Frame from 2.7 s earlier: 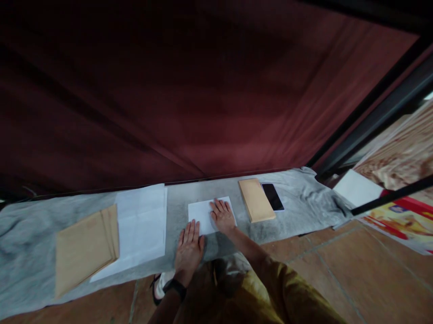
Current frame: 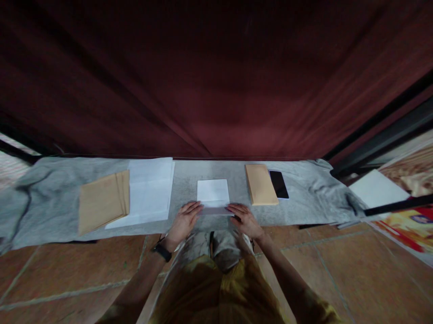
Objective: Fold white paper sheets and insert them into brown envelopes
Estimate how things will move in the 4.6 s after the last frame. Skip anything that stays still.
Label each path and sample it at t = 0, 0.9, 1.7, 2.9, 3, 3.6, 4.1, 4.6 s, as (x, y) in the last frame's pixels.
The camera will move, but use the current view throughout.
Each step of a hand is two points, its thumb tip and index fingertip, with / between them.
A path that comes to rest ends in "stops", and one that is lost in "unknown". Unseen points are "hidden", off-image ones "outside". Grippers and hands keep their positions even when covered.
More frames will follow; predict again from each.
left hand: (197, 216)/(204, 209) (199, 200)/(199, 203) (199, 199)/(198, 193) (217, 207)/(217, 194) (216, 207)/(216, 195) (209, 201)/(210, 190) (207, 197)/(201, 186) (207, 198)/(201, 186)
right hand: (232, 219)/(225, 209) (231, 200)/(228, 201) (230, 198)/(231, 200) (231, 199)/(230, 199) (228, 198)/(227, 197) (213, 200)/(213, 191) (214, 201)/(217, 190) (226, 198)/(230, 189)

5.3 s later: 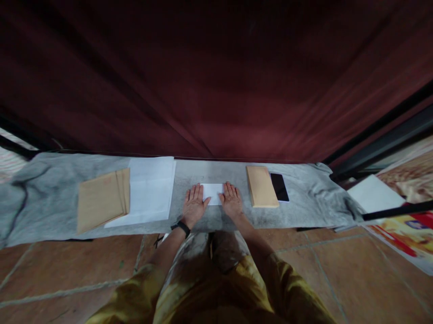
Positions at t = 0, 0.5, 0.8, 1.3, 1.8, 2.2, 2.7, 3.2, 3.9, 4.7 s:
folded white paper sheet: (214, 194) (213, 194) (214, 194) (213, 194) (215, 194) (214, 194) (214, 194) (216, 195) (216, 195) (222, 189)
left hand: (208, 199)/(201, 186) (221, 204)/(219, 192) (216, 205)/(212, 193) (210, 212)/(200, 198) (213, 197)/(211, 186) (214, 199)/(207, 186) (213, 202)/(207, 190) (213, 203)/(207, 190) (213, 203)/(207, 190) (209, 202)/(207, 193)
right hand: (221, 195)/(224, 185) (222, 196)/(224, 185) (221, 195)/(225, 185) (221, 195)/(225, 185) (222, 195)/(225, 185) (220, 197)/(226, 186) (222, 200)/(226, 187) (231, 199)/(232, 189) unknown

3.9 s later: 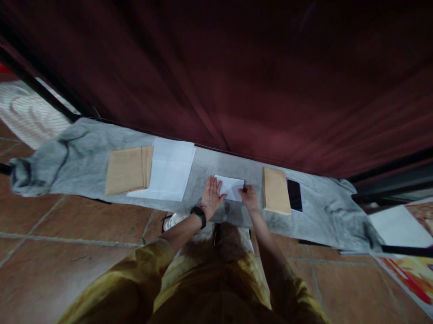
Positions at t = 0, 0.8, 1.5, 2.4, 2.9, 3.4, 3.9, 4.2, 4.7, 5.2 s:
folded white paper sheet: (229, 188) (237, 185) (233, 187) (224, 192) stops

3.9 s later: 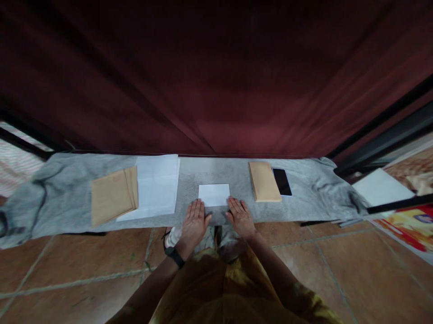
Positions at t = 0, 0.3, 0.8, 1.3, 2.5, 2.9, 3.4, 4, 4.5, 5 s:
left hand: (211, 216)/(206, 202) (220, 211)/(221, 198) (220, 207)/(219, 197) (220, 198)/(218, 187) (211, 198)/(205, 186) (211, 198)/(205, 187) (211, 198)/(205, 187) (217, 216)/(218, 204) (211, 221)/(208, 205) (208, 223)/(206, 207)
right hand: (228, 213)/(227, 200) (229, 210)/(227, 201) (226, 199)/(225, 190) (227, 199)/(225, 190) (227, 202)/(225, 193) (217, 212)/(213, 202) (224, 213)/(222, 203) (224, 214)/(222, 203) (224, 214)/(223, 203) (221, 212)/(219, 201)

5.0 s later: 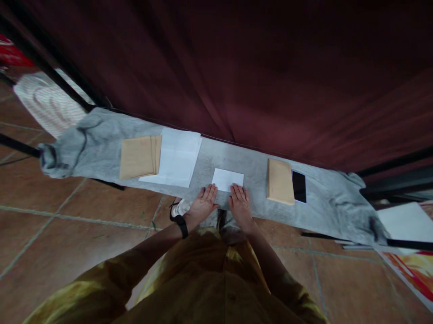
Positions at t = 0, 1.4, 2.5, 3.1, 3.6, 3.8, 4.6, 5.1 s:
folded white paper sheet: (227, 181) (228, 181) (227, 181) (228, 181) (229, 181) (228, 181) (229, 181) (235, 175)
left hand: (216, 204)/(218, 190) (219, 204)/(218, 190) (223, 198)/(223, 188) (218, 186)/(219, 180) (219, 186)/(214, 176) (218, 185)/(213, 177) (222, 179)/(222, 183) (225, 184)/(224, 182)
right hand: (231, 198)/(231, 188) (228, 195)/(225, 186) (233, 195)/(230, 187) (232, 193)/(230, 186) (233, 193)/(230, 186) (233, 193)/(230, 186) (235, 191)/(229, 182) (237, 182)/(234, 184)

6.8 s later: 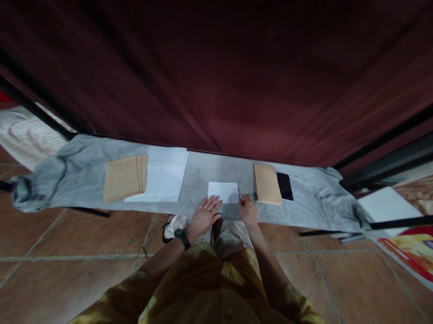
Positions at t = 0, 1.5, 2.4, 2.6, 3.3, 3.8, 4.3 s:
left hand: (219, 215)/(223, 204) (216, 197)/(215, 186) (215, 198)/(213, 187) (214, 199)/(212, 188) (210, 203)/(210, 190) stops
right hand: (239, 200)/(239, 197) (220, 201)/(221, 191) (220, 198)/(220, 188) (219, 198)/(220, 189) (224, 200)/(227, 189) (234, 201)/(239, 191) (220, 197)/(220, 188)

